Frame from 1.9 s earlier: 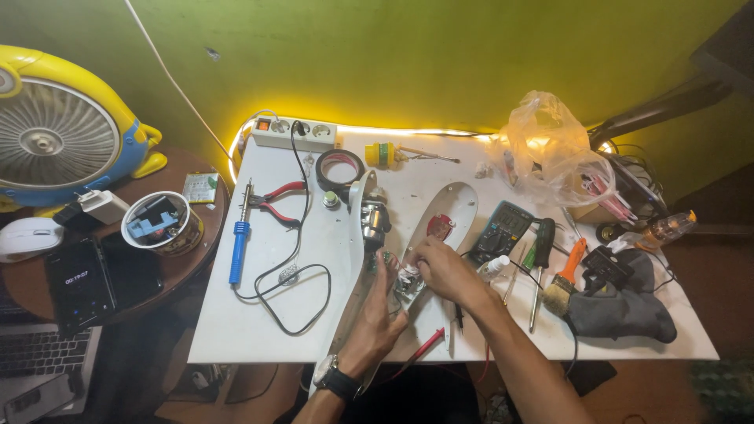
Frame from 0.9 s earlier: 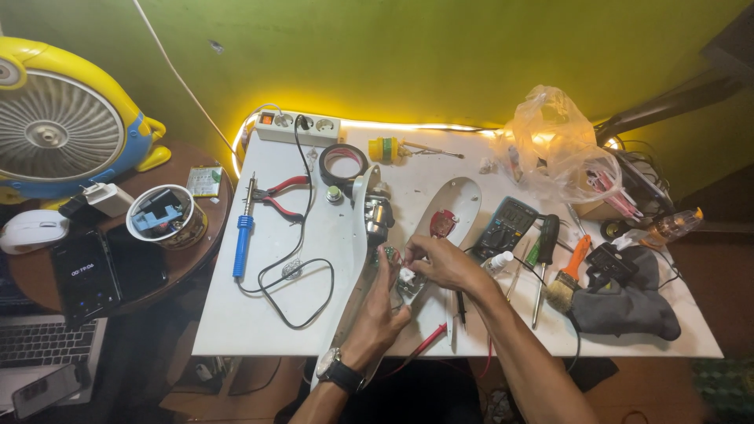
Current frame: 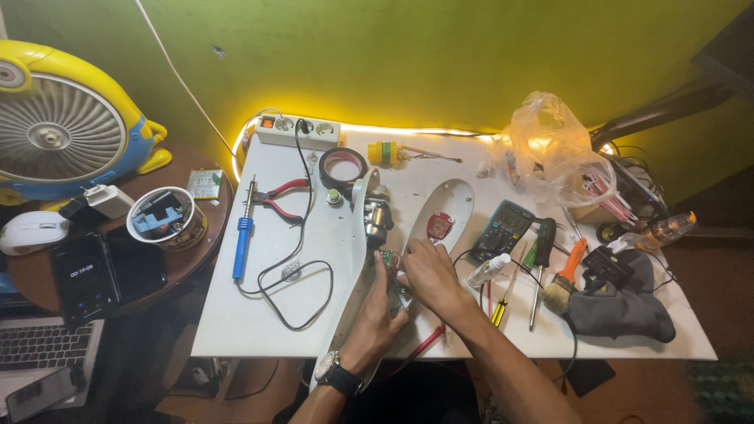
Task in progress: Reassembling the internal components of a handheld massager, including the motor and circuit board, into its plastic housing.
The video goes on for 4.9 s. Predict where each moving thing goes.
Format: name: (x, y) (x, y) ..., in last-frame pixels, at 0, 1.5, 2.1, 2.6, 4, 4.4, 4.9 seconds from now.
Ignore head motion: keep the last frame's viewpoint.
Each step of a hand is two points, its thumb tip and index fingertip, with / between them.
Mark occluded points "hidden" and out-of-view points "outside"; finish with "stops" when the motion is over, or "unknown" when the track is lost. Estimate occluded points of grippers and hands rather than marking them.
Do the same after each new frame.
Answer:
crumpled white tissue: hidden (417, 268) (422, 251) (417, 280) (436, 268) (431, 277) (417, 281)
left hand: (408, 309)/(373, 250) (409, 310)/(398, 259) (408, 313)/(402, 261) (406, 313)/(412, 267) (414, 311)/(394, 254) (408, 308)/(403, 272) (413, 309)/(404, 272)
right hand: (400, 280)/(411, 274) (414, 272)/(416, 268) (431, 244)/(421, 244) (422, 282)/(420, 275) (432, 262)/(427, 260) (426, 272)/(424, 267) (417, 279)/(416, 281)

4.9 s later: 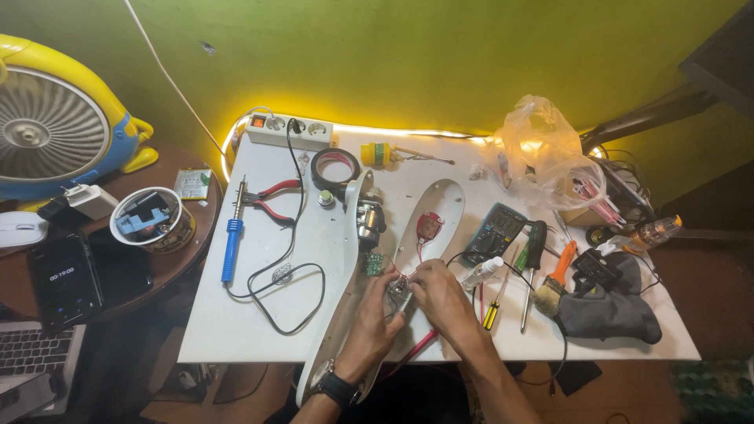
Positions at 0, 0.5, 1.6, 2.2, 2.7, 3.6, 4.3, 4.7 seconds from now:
crumpled white tissue: (411, 284) (412, 276) (431, 274) (429, 252) hidden hidden hidden (450, 270)
right hand: (411, 282)/(410, 284) (409, 289)/(413, 272) (432, 272)/(424, 263) (437, 249)/(430, 238) (434, 252)/(424, 255) (432, 255)/(425, 257) (438, 252)/(431, 253) (438, 260)/(439, 265)

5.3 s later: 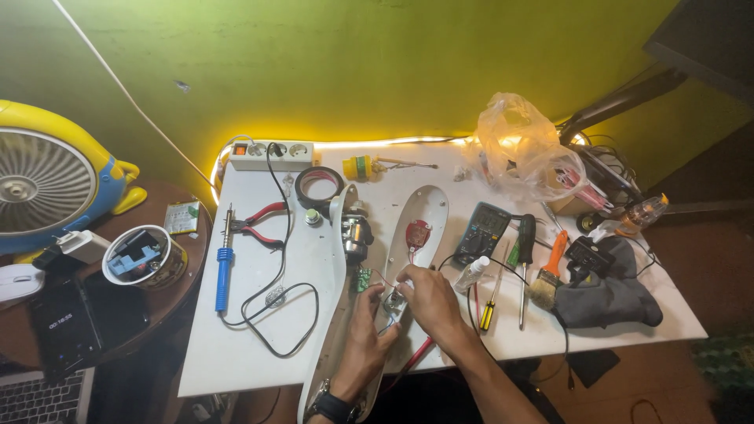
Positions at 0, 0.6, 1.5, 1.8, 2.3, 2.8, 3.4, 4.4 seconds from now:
crumpled white tissue: (406, 285) (415, 282) (421, 283) (435, 293) (439, 302) (447, 313) (419, 332) (419, 332)
clear spray bottle with white nozzle: (471, 274) (471, 274) (471, 274) (471, 274) (474, 277) (476, 271) (439, 288) (446, 304)
right hand: (399, 286)/(398, 280) (405, 285)/(403, 280) (412, 279)/(403, 272) (428, 293)/(428, 278) (448, 295)/(472, 277) (467, 272)/(492, 247) (428, 277)/(437, 254) (456, 266)/(449, 241)

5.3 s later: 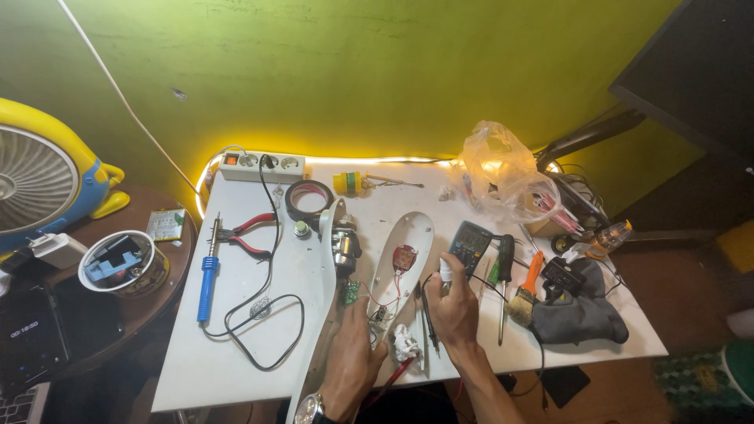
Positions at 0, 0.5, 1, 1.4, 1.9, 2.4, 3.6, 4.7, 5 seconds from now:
clear spray bottle with white nozzle: (447, 284) (474, 288) (461, 300) (480, 302) stops
slim white cleaning brush: (425, 349) (425, 349) (425, 349) (428, 305) (429, 259) (409, 273) (412, 276) (414, 275) (423, 280)
left hand: (382, 342)/(370, 299) (389, 336)/(372, 298) (390, 335)/(370, 297) (391, 337)/(372, 297) (388, 338)/(371, 297) (396, 338)/(383, 298) (397, 337)/(371, 283) (392, 338)/(369, 285) (394, 337)/(370, 290)
right hand: (437, 276)/(443, 258) (457, 284)/(480, 269) (443, 295)/(457, 280) (426, 319)/(426, 320) (438, 264)/(438, 265) (413, 290)/(410, 279) (410, 289)/(420, 270) (420, 300)/(419, 282) (425, 292)/(426, 273)

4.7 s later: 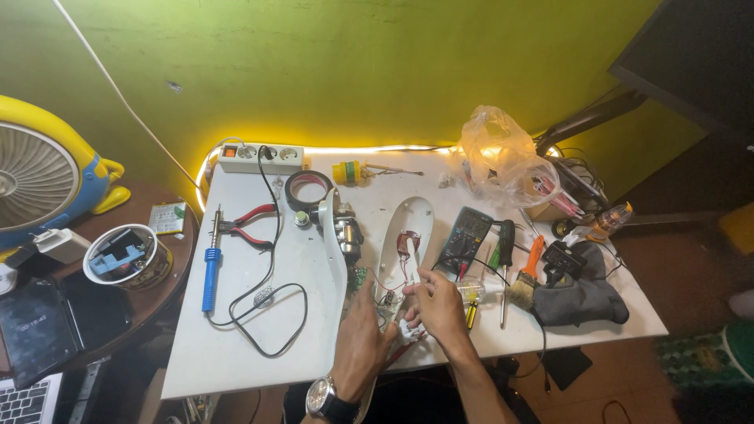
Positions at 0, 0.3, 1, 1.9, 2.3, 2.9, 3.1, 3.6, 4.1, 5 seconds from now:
crumpled white tissue: (411, 331) (411, 331) (411, 331) (402, 235) (405, 237) (400, 241) (399, 239) (402, 233) (401, 242) (399, 247)
slim white cleaning brush: (413, 261) (422, 266) (430, 303) (424, 302) stops
right hand: (420, 287)/(419, 269) (424, 278)/(426, 260) (418, 303)/(426, 292) (418, 229)/(409, 236) (416, 226)/(407, 234) (405, 243)/(404, 247) (407, 240)/(408, 252) (402, 251)/(403, 243) (410, 238)/(402, 245) (417, 253)/(413, 237)

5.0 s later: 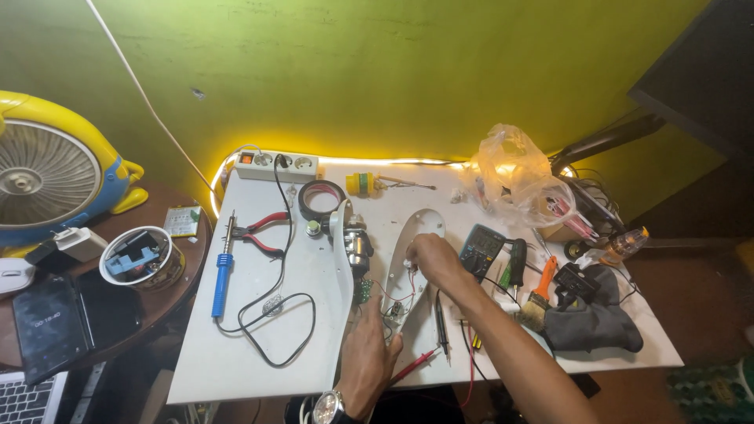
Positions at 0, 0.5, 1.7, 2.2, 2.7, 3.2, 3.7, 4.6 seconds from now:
crumpled white tissue: (409, 264) (412, 262) hidden (427, 215) hidden hidden hidden (421, 250)
right hand: (426, 270)/(423, 254) (419, 258)/(412, 258) (423, 250)/(415, 261) (435, 220)/(425, 202) (441, 245)/(434, 248) (440, 231)/(427, 239) (426, 257)/(419, 265) (412, 281)/(402, 279)

